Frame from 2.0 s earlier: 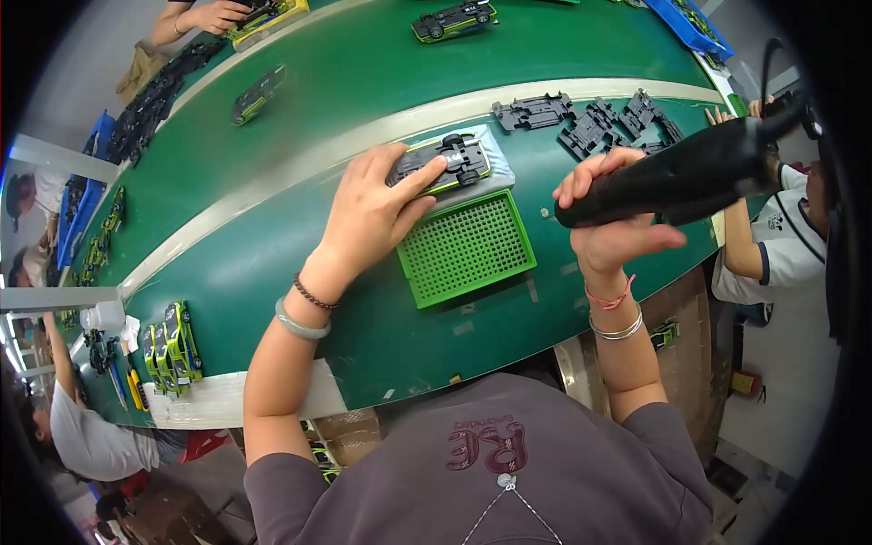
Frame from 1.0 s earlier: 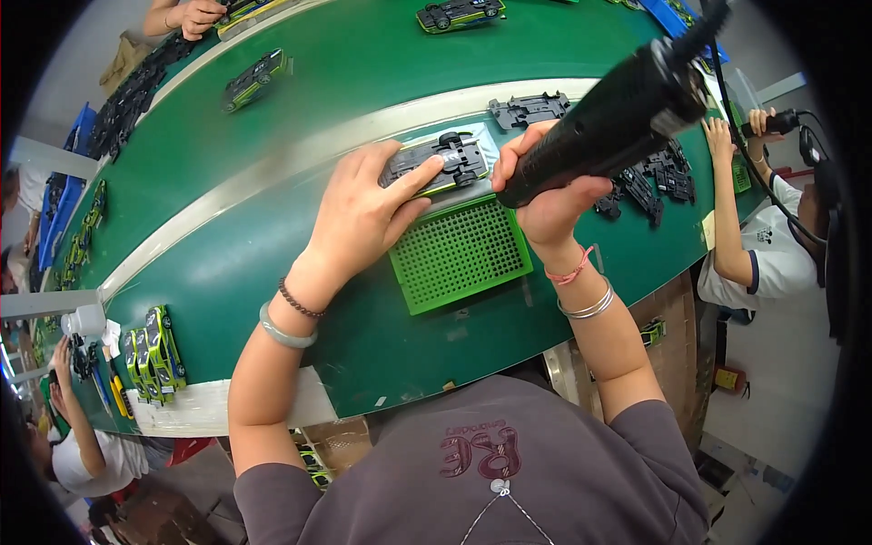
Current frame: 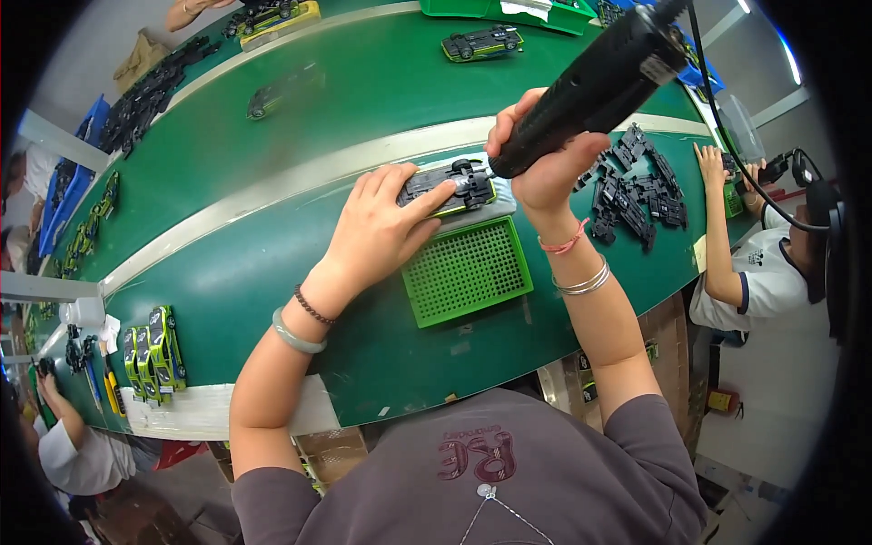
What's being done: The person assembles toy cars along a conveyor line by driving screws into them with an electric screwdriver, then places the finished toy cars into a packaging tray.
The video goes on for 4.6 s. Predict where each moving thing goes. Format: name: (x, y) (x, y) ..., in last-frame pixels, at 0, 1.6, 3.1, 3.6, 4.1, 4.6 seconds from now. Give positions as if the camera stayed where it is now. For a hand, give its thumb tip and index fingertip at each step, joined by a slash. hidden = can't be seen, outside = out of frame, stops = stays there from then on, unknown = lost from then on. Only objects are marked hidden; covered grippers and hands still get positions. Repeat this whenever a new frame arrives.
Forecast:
black electric screwdriver: (589, 95) (614, 175) (419, 64) (394, 78) (401, 70) (635, 203)
lime green and black toy car: (447, 188) (444, 187) (435, 195) (436, 202) (426, 194) (201, 180)
left hand: (428, 221)/(452, 184) (427, 219)/(452, 185) (400, 236)/(388, 175) (401, 241)/(380, 193) (390, 231)/(380, 175) (214, 175)/(210, 142)
right hand: (619, 153)/(517, 108) (624, 233)/(536, 175) (454, 97)/(371, 132) (401, 164)/(352, 146) (457, 116)/(364, 136) (657, 249)/(589, 193)

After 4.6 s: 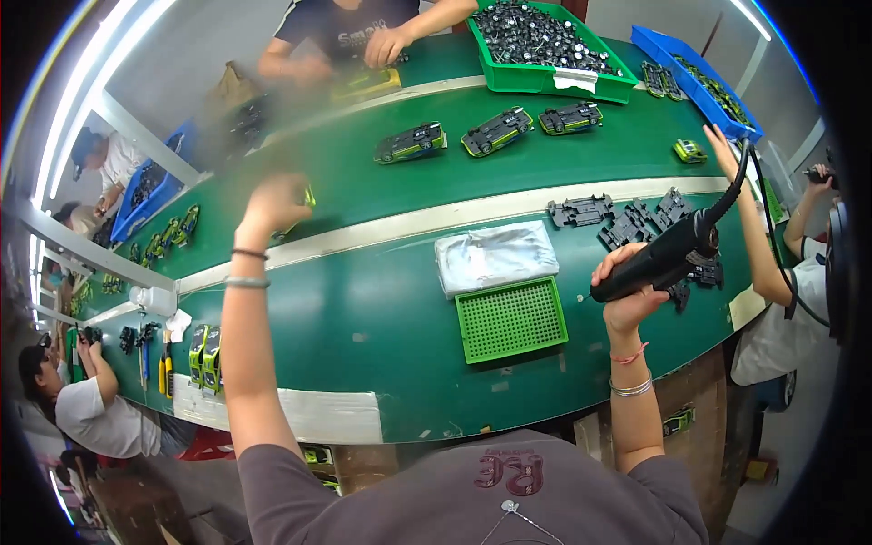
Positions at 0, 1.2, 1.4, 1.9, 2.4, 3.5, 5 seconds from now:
black electric screwdriver: (657, 262) (637, 256) (644, 254) (644, 257) (647, 261) (645, 262) (666, 241)
lime green and black toy car: (293, 215) (189, 249) (183, 254) (241, 235) (429, 166) (285, 213) (406, 170)
left hand: (306, 213)/(304, 184) (199, 262)/(189, 249) (187, 283)/(176, 271) (238, 251)/(234, 230) (401, 163)/(399, 144) (247, 192)/(243, 186) (390, 175)/(391, 166)
right hand: (672, 300)/(620, 255) (648, 297)/(608, 248) (655, 296)/(611, 253) (657, 296)/(613, 249) (656, 303)/(613, 256) (656, 308)/(610, 258) (684, 268)/(633, 229)

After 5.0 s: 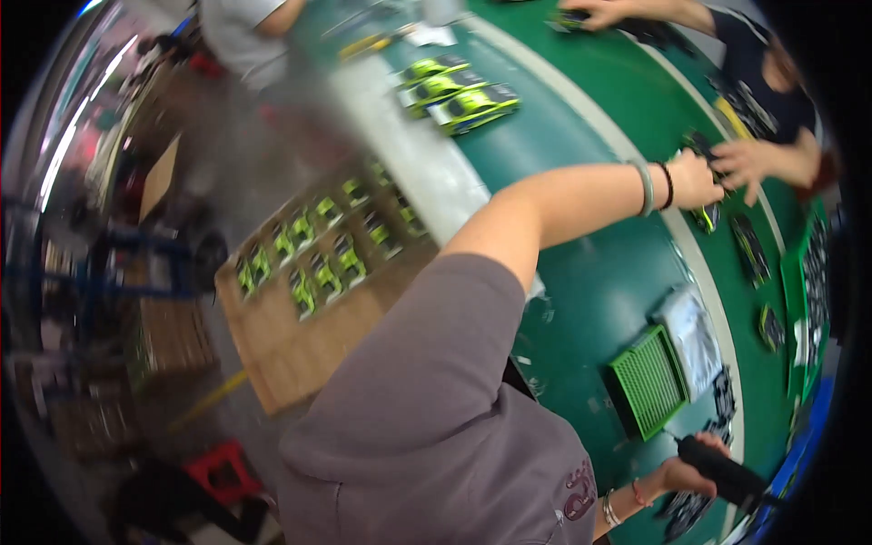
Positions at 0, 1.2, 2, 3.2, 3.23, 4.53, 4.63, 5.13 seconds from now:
black electric screwdriver: (722, 473) (730, 453) (719, 465) (728, 490) (730, 489) (764, 456) (775, 441) (781, 398)
lime green and black toy car: (702, 204) (285, 313) hidden hidden hidden hidden hidden hidden
lime green and black toy car: (751, 249) (751, 249) (754, 253) (702, 342) stops
left hand: (696, 192)/(701, 188) (270, 288)/(261, 295) (742, 252)/(758, 244) (674, 337)/(704, 344) stops
right hand: (709, 499)/(722, 440) (722, 486)/(729, 427) (697, 495)/(708, 435) (701, 517)/(723, 440) (700, 527)/(728, 442) (736, 496)/(757, 404) (750, 478)/(763, 389) (763, 427)/(754, 360)

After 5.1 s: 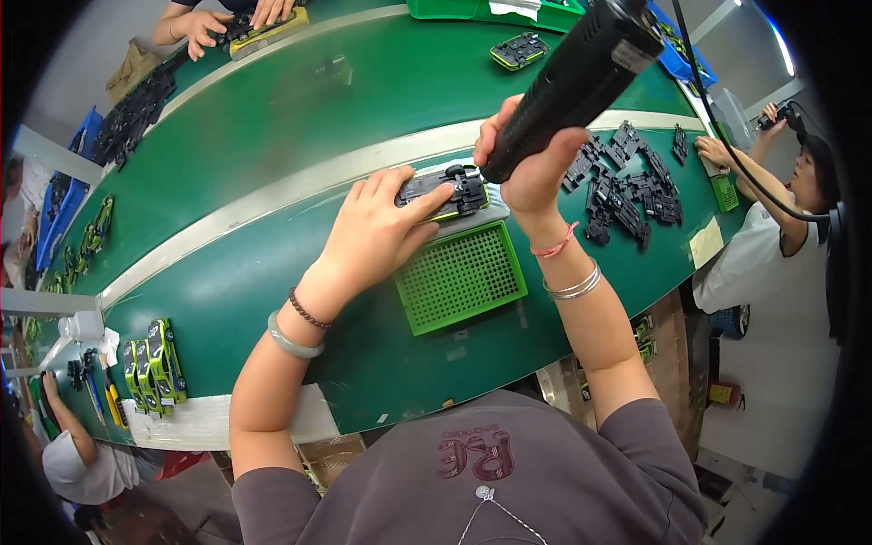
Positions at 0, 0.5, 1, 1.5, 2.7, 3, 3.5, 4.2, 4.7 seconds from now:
black electric screwdriver: (570, 89) (553, 88) (607, 175) (593, 166) (437, 80) (401, 83) (378, 87) (624, 211) (626, 207)
lime green and black toy car: (443, 193) (445, 193) (441, 194) (441, 193) (412, 205) (417, 206) (422, 202) (195, 189) (376, 93)
left hand: (428, 225)/(450, 188) (430, 224)/(452, 187) (428, 226)/(450, 188) (427, 224)/(449, 187) (390, 240)/(383, 181) (389, 244)/(380, 194) (386, 246)/(384, 184) (207, 191)/(204, 164) (365, 99)/(357, 87)
right hand: (594, 143)/(498, 119) (584, 126)/(490, 115) (637, 234)/(535, 180) (609, 223)/(519, 177) (463, 159)/(364, 142) (416, 156)/(351, 156) (389, 138)/(347, 160) (644, 263)/(574, 204) (647, 252)/(578, 205)

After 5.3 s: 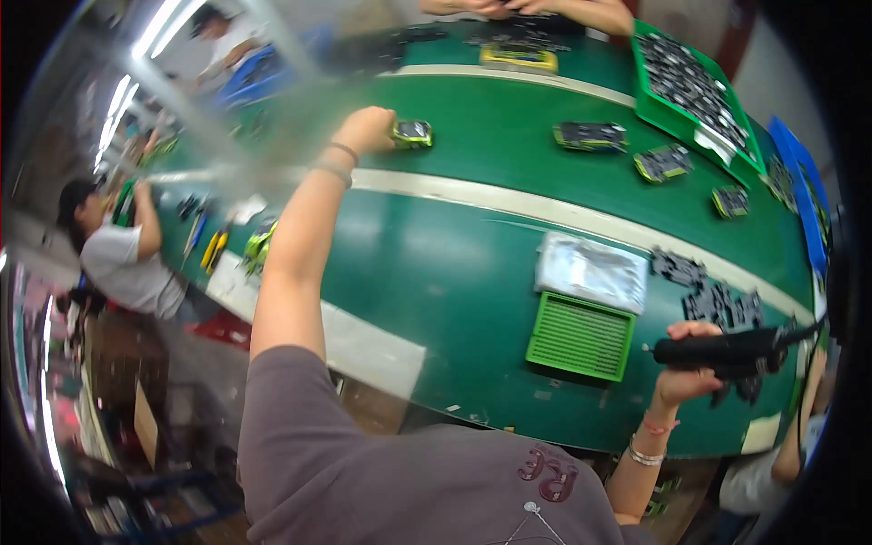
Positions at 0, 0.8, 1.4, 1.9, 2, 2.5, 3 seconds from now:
black electric screwdriver: (719, 352) (708, 304) (727, 312) (715, 353) stops
lime green and black toy car: (405, 134) (244, 468) (290, 504) hidden hidden hidden hidden
lime green and black toy car: (590, 136) (590, 136) (590, 136) (590, 136) (590, 136) (607, 146) (604, 268)
left hand: (391, 147)/(392, 125) (246, 464)/(234, 466) (258, 461)/(257, 465) (433, 213)/(433, 194) (524, 189)/(526, 169) (600, 161)/(604, 138) (574, 284)/(605, 262)
right hand: (720, 392)/(698, 328) (749, 324)/(731, 298) (746, 354)/(717, 304) (714, 396)/(687, 330) (717, 395)/(686, 332) (715, 389)/(679, 330) (708, 394)/(676, 331)

